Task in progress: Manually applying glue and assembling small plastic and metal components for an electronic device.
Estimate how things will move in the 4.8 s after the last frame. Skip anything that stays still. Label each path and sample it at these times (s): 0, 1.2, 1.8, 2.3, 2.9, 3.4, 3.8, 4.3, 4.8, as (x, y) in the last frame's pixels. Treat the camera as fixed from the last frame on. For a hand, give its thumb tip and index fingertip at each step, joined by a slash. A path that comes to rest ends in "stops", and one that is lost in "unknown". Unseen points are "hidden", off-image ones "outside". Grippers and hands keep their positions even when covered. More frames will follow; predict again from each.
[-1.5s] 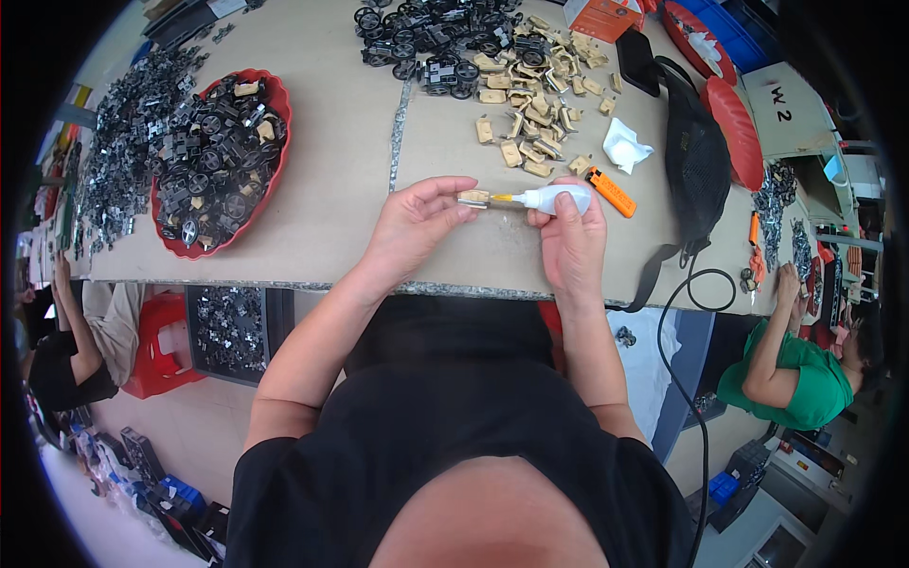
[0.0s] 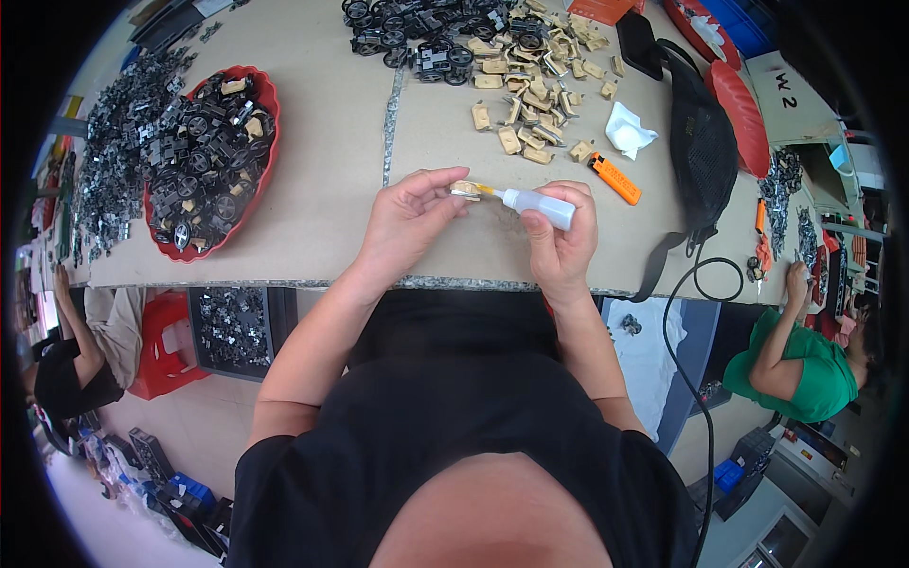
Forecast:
tan plastic part with metal edge: (466, 190) (520, 195) (540, 204) (545, 198) (540, 199) (531, 197) (525, 187) (522, 199) (488, 210)
white glue bottle with yellow nozzle: (541, 207) (590, 175) stops
black two-wheeled chassis: hidden hidden hidden hidden (401, 91) (439, 151) (464, 196) (463, 184) (475, 209)
black two-wheeled chassis: (440, 64) (440, 64) (440, 64) (440, 64) (422, 85) stops
left hand: (462, 201)/(467, 172) (506, 201)/(519, 177) (523, 209)/(540, 184) (421, 89)/(410, 63) (429, 103)/(422, 67) (421, 156)/(439, 121) (442, 224)/(473, 212) (469, 200)/(454, 155) (466, 241)/(477, 187)
right hand: (521, 211)/(543, 193) (583, 199)/(584, 172) (571, 216)/(519, 184) (580, 210)/(526, 183) (573, 213)/(523, 186) (558, 205)/(520, 183) (551, 192)/(517, 172) (532, 212)/(523, 181) (498, 230)/(498, 190)

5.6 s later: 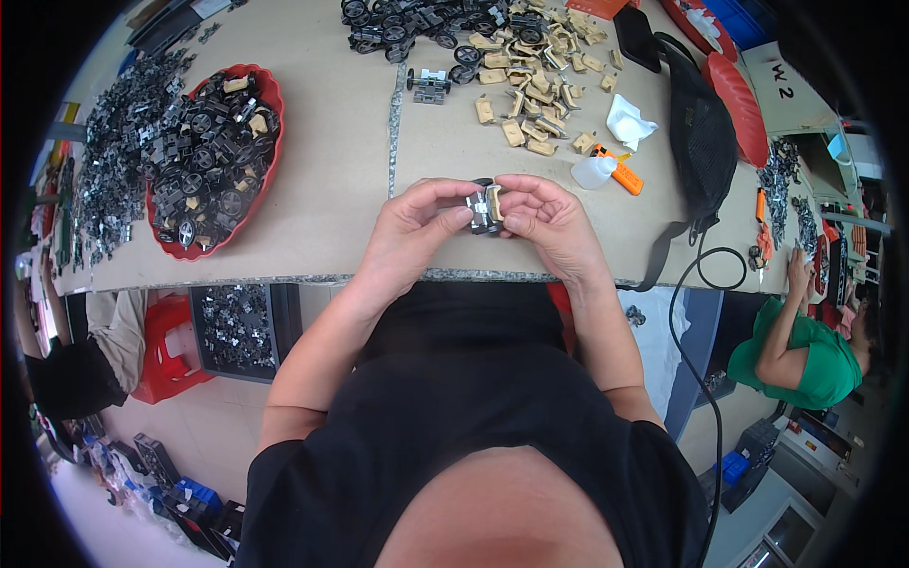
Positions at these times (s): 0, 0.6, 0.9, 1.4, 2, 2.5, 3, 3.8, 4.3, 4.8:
tan plastic part with metal edge: (493, 203) (487, 209) (493, 207) (486, 210) (481, 211) (470, 205) (463, 203) (461, 216) (461, 216) (464, 224)
black two-wheeled chassis: (480, 209) (475, 211) (475, 213) (475, 214) (473, 213) (461, 210) (459, 209) (461, 225) (458, 225) (463, 233)
left hand: (469, 214)/(476, 188) (461, 217)/(471, 194) (461, 220)/(470, 197) (462, 222)/(469, 200) (460, 223)/(467, 201) (453, 221)/(451, 198) (452, 222)/(450, 200) (459, 240)/(460, 212) (456, 239)/(455, 215) (455, 243)/(454, 219)
right hand: (507, 218)/(498, 181) (499, 223)/(491, 188) (502, 226)/(495, 186) (500, 225)/(487, 189) (498, 221)/(487, 190) (489, 214)/(477, 190) (464, 242)/(471, 215) (476, 242)/(478, 218) (478, 242)/(474, 213) (474, 247)/(473, 225)

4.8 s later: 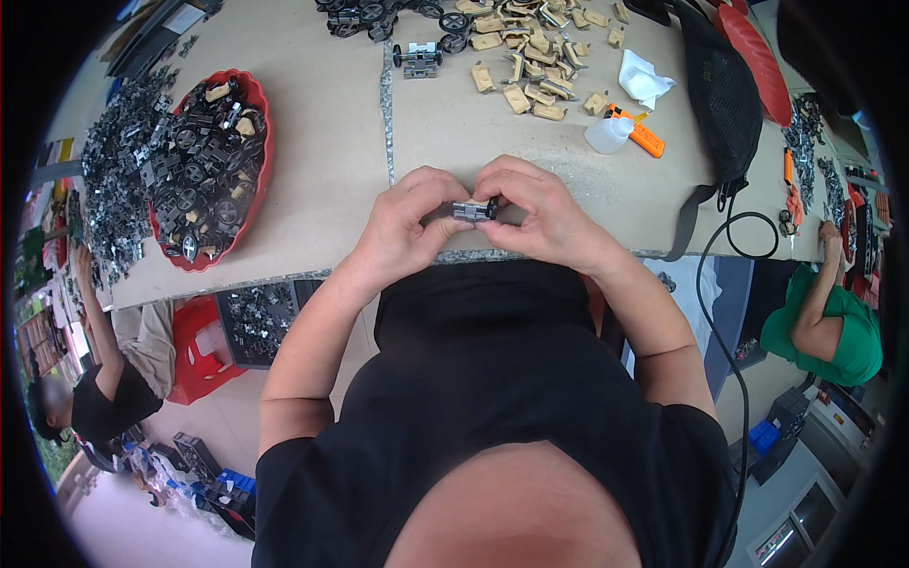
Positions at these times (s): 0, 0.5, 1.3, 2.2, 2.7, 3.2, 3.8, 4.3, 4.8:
tan plastic part with metal edge: (473, 202) (479, 188) (473, 196) (467, 201) (471, 204) (474, 191) (462, 169) (485, 170) (494, 192)
black two-wheeled chassis: (473, 212) (475, 196) (468, 203) (468, 210) (472, 213) (474, 198) (468, 184) (474, 160) (483, 185)
left hand: (466, 223)/(462, 198) (465, 210)/(463, 178) (459, 217)/(457, 177) (457, 227)/(455, 196) (464, 225)/(458, 198) (468, 216)/(459, 187) (451, 202)/(451, 182) (463, 216)/(491, 206) (486, 204)/(474, 162)
right hand: (486, 226)/(482, 202) (487, 213)/(485, 191) (480, 230)/(475, 195) (482, 226)/(480, 198) (487, 226)/(482, 198) (488, 216)/(483, 188) (488, 176)/(478, 139) (490, 174)/(475, 144) (499, 194)/(482, 151)

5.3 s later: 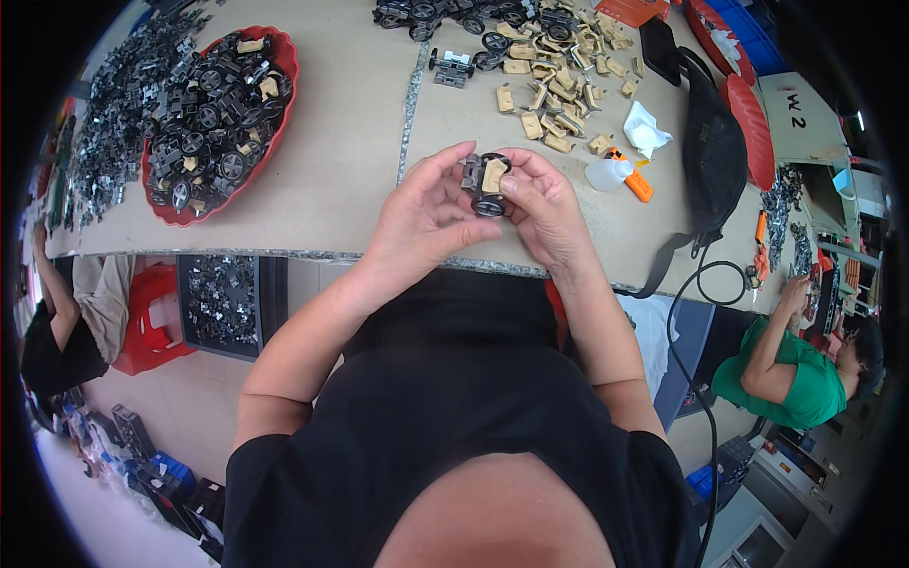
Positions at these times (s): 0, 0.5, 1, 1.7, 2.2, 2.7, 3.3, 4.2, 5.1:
tan plastic part with metal edge: (494, 176) (473, 169) (462, 186) (474, 189) (476, 190) (477, 188) (477, 187) (497, 182) (504, 219)
black two-wheeled chassis: (481, 183) (461, 174) (453, 191) (465, 190) (467, 191) (469, 190) (468, 189) (459, 170) (443, 157)
left hand: (488, 212)/(477, 150) (450, 175)/(447, 137) (458, 215)/(466, 151) (465, 208)/(472, 176) (462, 209)/(471, 177) (463, 206)/(473, 176) (460, 205)/(469, 175) (446, 171)/(447, 147) (490, 228)/(495, 200)
right hand: (501, 177)/(491, 154) (477, 181)/(485, 183) (474, 191)/(472, 188) (477, 195)/(473, 194) (472, 196)/(472, 195) (480, 192)/(474, 194) (482, 194)/(477, 196) (501, 195)/(486, 186) (543, 211)/(532, 203)

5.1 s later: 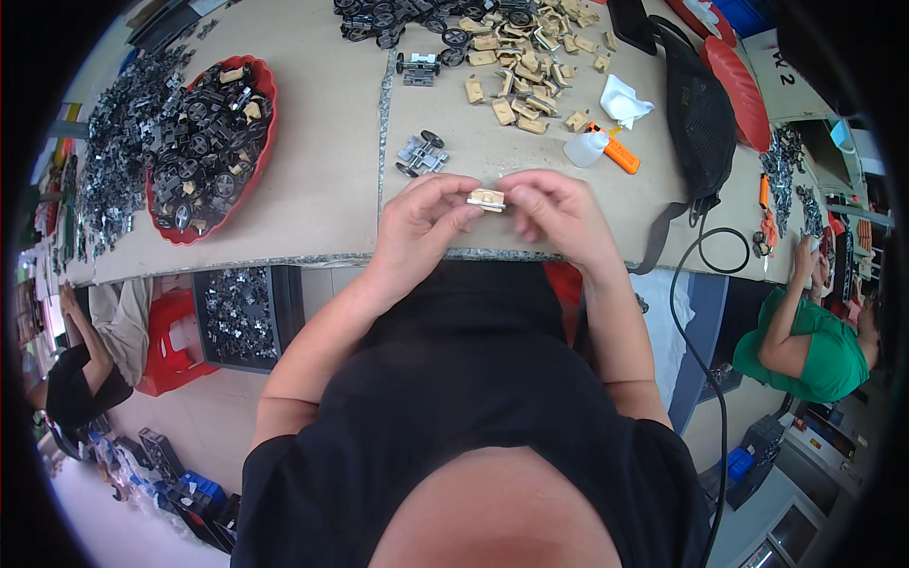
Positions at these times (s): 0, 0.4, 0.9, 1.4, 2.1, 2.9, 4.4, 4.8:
tan plastic part with metal edge: (486, 200) (484, 192) (482, 188) (479, 188) (481, 190) (477, 187) (499, 223) (498, 185)
white glue bottle with yellow nozzle: (585, 148) (585, 144) (579, 167) (560, 188) (554, 192) (558, 193) (588, 154) (588, 154)
left hand: (472, 211)/(475, 182) (469, 203)/(473, 181) (468, 201)/(473, 177) (466, 202)/(471, 178) (469, 203)/(472, 179) (465, 202)/(468, 178) (482, 228)/(489, 202) (415, 190)/(392, 122)
right hand: (522, 187)/(513, 182) (575, 154)/(598, 136) (600, 169)/(587, 153) (555, 188)/(562, 171) (548, 192)/(556, 176) (548, 191)/(560, 177) (527, 219)/(481, 204) (513, 195)/(489, 174)

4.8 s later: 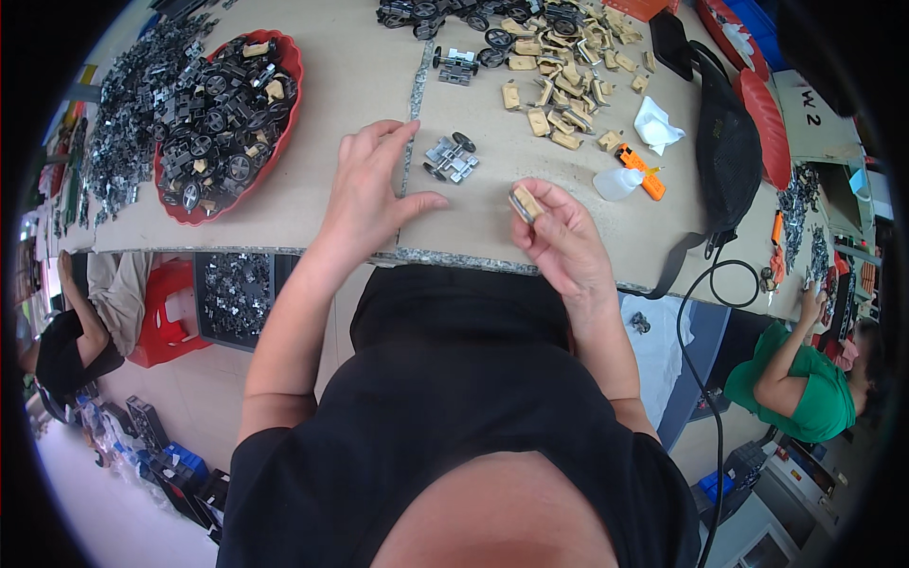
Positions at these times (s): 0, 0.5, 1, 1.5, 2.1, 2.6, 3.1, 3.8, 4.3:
tan plastic part with metal edge: (525, 204) (495, 167) (505, 177) (500, 194) (495, 196) (491, 199) (490, 203) (496, 210) (501, 210)
black two-wheeled chassis: (450, 158) (461, 172) (479, 186) (485, 198) (481, 197) (480, 201) (478, 203) (483, 209) (487, 210)
left hand: (438, 198)/(421, 125) (453, 189)/(447, 164) (469, 194)/(464, 167) (481, 211)/(473, 176) (477, 207)/(466, 175) (477, 216)/(464, 180) (477, 215)/(464, 184) (481, 223)/(469, 189) (485, 225)/(475, 191)
right hand: (540, 217)/(516, 191) (508, 171)/(495, 156) (516, 193)/(505, 161) (508, 217)/(496, 176) (506, 218)/(499, 197) (508, 222)/(500, 208) (506, 225)/(498, 213) (508, 230)/(499, 183) (514, 230)/(504, 194)

